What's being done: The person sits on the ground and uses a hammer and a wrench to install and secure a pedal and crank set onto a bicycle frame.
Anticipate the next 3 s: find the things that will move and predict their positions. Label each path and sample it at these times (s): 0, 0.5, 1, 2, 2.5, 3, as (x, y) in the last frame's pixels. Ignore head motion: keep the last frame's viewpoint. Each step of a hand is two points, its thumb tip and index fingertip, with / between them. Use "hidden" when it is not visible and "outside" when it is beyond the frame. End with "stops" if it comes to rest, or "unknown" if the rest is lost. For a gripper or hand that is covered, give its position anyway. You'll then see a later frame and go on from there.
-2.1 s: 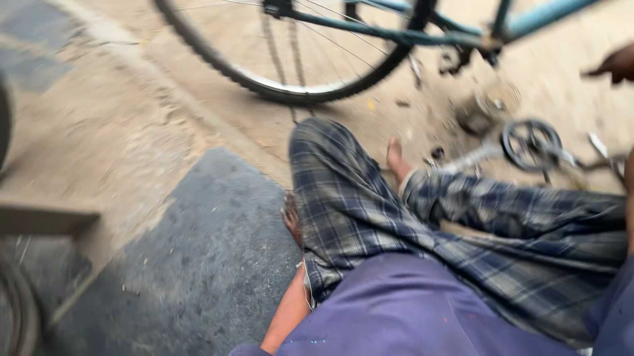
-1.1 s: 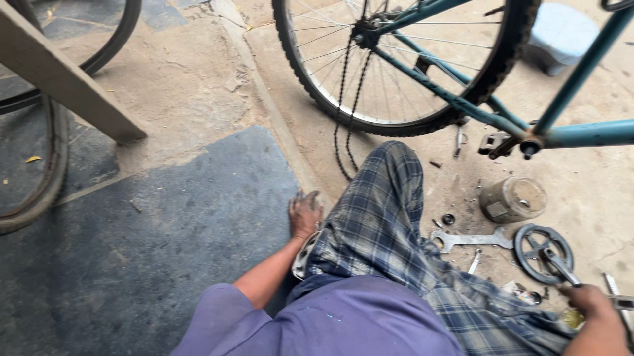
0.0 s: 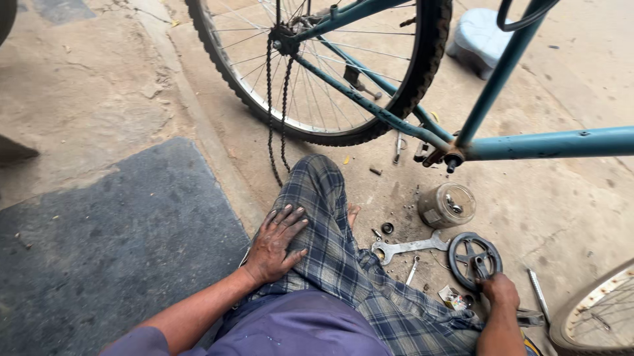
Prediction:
black crankset with chainring and pedal: (477, 265) (542, 244) (406, 264) (410, 185) (415, 204) (413, 209)
left hand: (305, 252)/(305, 221) (299, 257)/(298, 225) (351, 261)/(364, 225) (403, 172)/(407, 157) (454, 187)/(445, 187) (452, 195)/(449, 198)
right hand: (472, 277)/(489, 280) (519, 251)/(535, 254) (414, 267)/(409, 263) (396, 293)/(388, 295) (402, 225)/(419, 223) (406, 225)/(408, 231)

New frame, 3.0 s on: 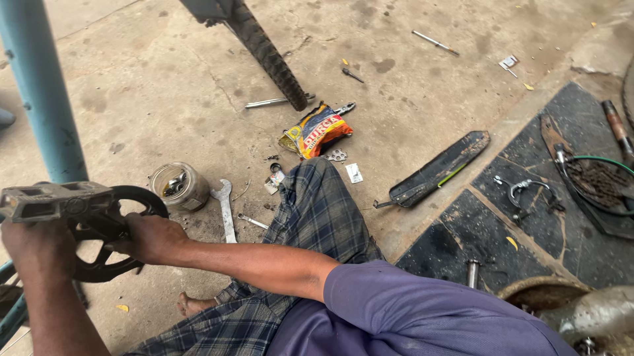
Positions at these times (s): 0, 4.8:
black crankset with chainring and pedal: (99, 225) (122, 190)
left hand: (48, 203)/(61, 202) (76, 189)/(82, 189)
right hand: (107, 248)/(130, 234) (122, 209)/(126, 201)

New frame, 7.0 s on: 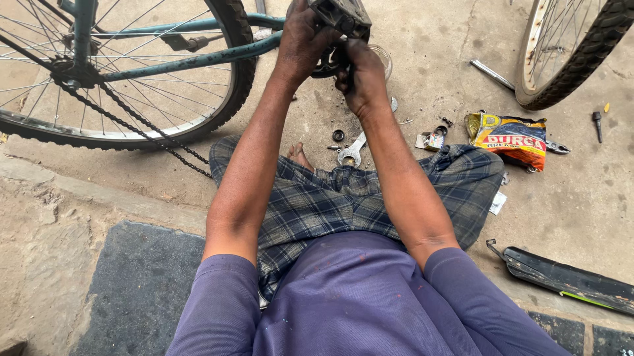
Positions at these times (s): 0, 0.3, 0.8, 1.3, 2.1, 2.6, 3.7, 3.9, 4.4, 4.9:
shiny steel cotter pin: (349, 47) (347, 44) (340, 49) (336, 58) (330, 70) (305, 55) hidden hidden hidden hidden
shiny steel cotter pin: hidden hidden (352, 83) (343, 85) (331, 88) hidden hidden hidden hidden hidden
left hand: (341, 31)/(336, 29) (340, 33)/(336, 29) (337, 33)/(336, 22) (344, 40)/(343, 26) (323, 6)/(318, 15) (315, 9)/(314, 8) (308, 14)/(308, 11) (299, 15)/(304, 12) (304, 5)/(306, 11) (300, 7)/(301, 13)
right hand: (356, 39)/(345, 40) (356, 43)/(349, 40) (351, 56)/(351, 51) (352, 48)/(345, 51) (341, 69)/(337, 64) (299, 58)/(298, 57) (300, 46)/(295, 45) (300, 45)/(299, 47) (317, 49)/(307, 45) (330, 41)/(291, 50)

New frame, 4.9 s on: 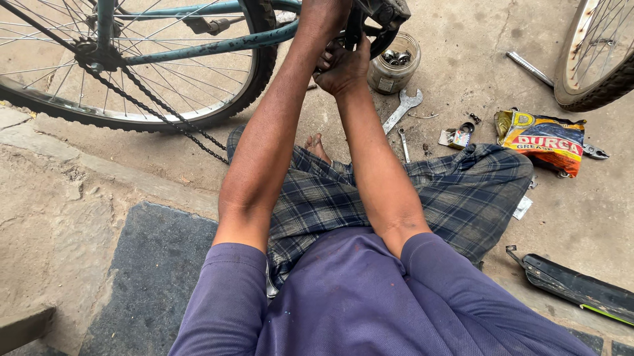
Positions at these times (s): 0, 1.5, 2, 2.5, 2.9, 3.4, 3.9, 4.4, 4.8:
black crankset with chainring and pedal: (369, 24) (373, 27) (374, 30) (373, 29) (374, 28) (372, 26) (379, 30) (371, 41) (380, 33)
left hand: outside/(340, 2) outside/(342, 3) outside/(344, 6) (337, 13)/(346, 2) (336, 5)/(339, 5) (335, 4)/(339, 8) (327, 12)/(331, 6) (341, 67)/(328, 60) (370, 79)/(365, 71)
right hand: (366, 32)/(326, 39) (338, 37)/(339, 46) (343, 35)/(341, 42) (347, 36)/(342, 39) (349, 37)/(347, 38) (383, 42)/(334, 40) (382, 36)/(350, 48) (382, 37)/(368, 56) (401, 35)/(395, 43)

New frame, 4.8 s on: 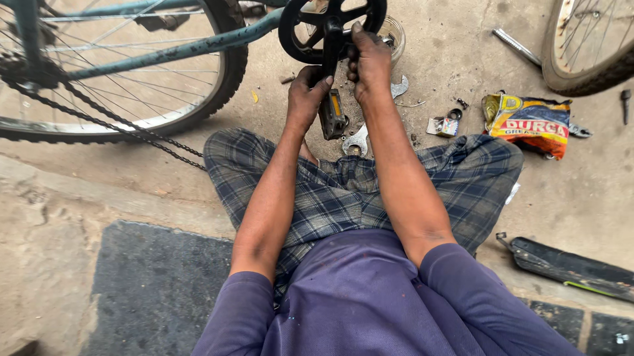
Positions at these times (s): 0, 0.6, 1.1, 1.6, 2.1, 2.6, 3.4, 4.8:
black crankset with chainring and pedal: (333, 28) (327, 26) (325, 30) (326, 22) (332, 16) (338, 17) (322, 11) (320, 33)
left hand: (330, 78)/(324, 70) (337, 73)/(333, 75) (337, 75)/(332, 79) (308, 71)/(312, 65) outside outside outside (322, 35)/(322, 39)
right hand: (354, 28)/(350, 37) (356, 25)/(357, 34) (349, 27)/(348, 35) (352, 27)/(351, 34) (335, 42)/(343, 37) (336, 40)/(349, 35) (325, 31)/(350, 18) (389, 118)/(386, 120)

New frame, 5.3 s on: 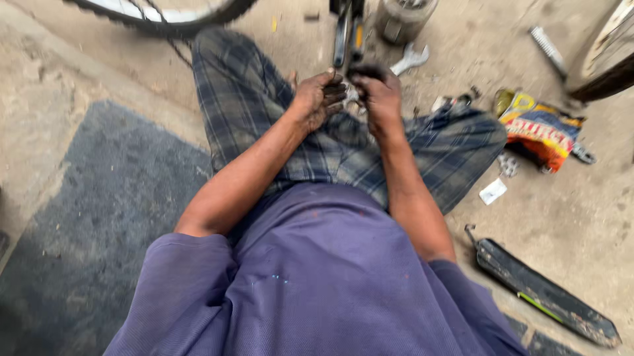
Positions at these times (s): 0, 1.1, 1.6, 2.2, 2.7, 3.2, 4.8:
black crankset with chainring and pedal: (355, 25) (355, 25) (355, 25) (355, 25) (372, 6) outside (391, 10)
dark worn cotter pin: hidden hidden (345, 70) (412, 49) hidden hidden (462, 18)
left hand: (327, 70)/(332, 71) (281, 12)/(293, 26) (286, 14)/(298, 25) (284, 19)/(297, 31) (363, 28)/(362, 21) (383, 20)/(379, 15) outside
right hand: (364, 81)/(357, 72) (347, 61)/(348, 58) (334, 60)/(332, 65) (402, 50)/(401, 47) outside/(403, 3) outside (447, 13)/(455, 1)

